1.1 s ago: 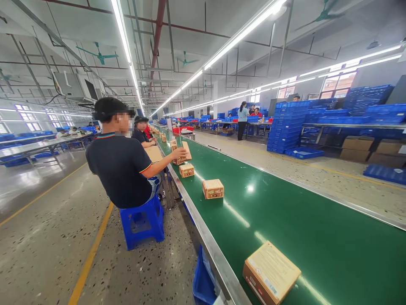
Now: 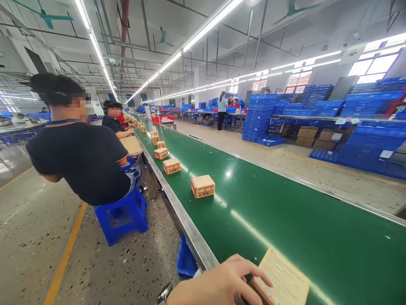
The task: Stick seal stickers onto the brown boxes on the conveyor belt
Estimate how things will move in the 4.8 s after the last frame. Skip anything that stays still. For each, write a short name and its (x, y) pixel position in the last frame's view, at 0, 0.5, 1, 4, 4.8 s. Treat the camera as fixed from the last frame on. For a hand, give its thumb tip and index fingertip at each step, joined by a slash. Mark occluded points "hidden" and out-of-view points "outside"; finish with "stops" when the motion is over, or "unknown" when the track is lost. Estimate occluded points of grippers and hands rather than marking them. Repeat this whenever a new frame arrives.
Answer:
brown printed box: (282, 280) outside outside hidden hidden
brown printed box: (202, 186) (202, 186) (202, 186) (289, 293) outside

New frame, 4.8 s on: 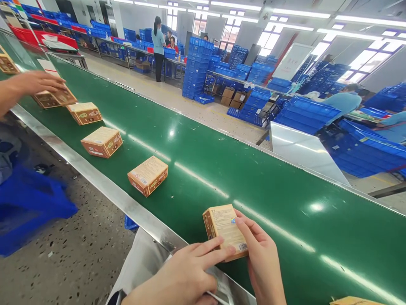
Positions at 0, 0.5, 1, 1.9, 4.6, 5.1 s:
brown printed box: (225, 231) (237, 240) (262, 255) (262, 255) hidden hidden
brown printed box: (102, 141) (102, 141) (102, 141) (102, 141) (102, 141) (209, 212)
sheet of seal stickers: (217, 297) (212, 300) (206, 304) (182, 295) (186, 271) (189, 263)
left hand: (213, 302)/(208, 297) outside (210, 283)/(210, 282) (191, 294)/(188, 289) (191, 254)/(190, 261) (198, 274)/(193, 268)
right hand: (236, 217)/(232, 221) (256, 222)/(264, 222) unknown

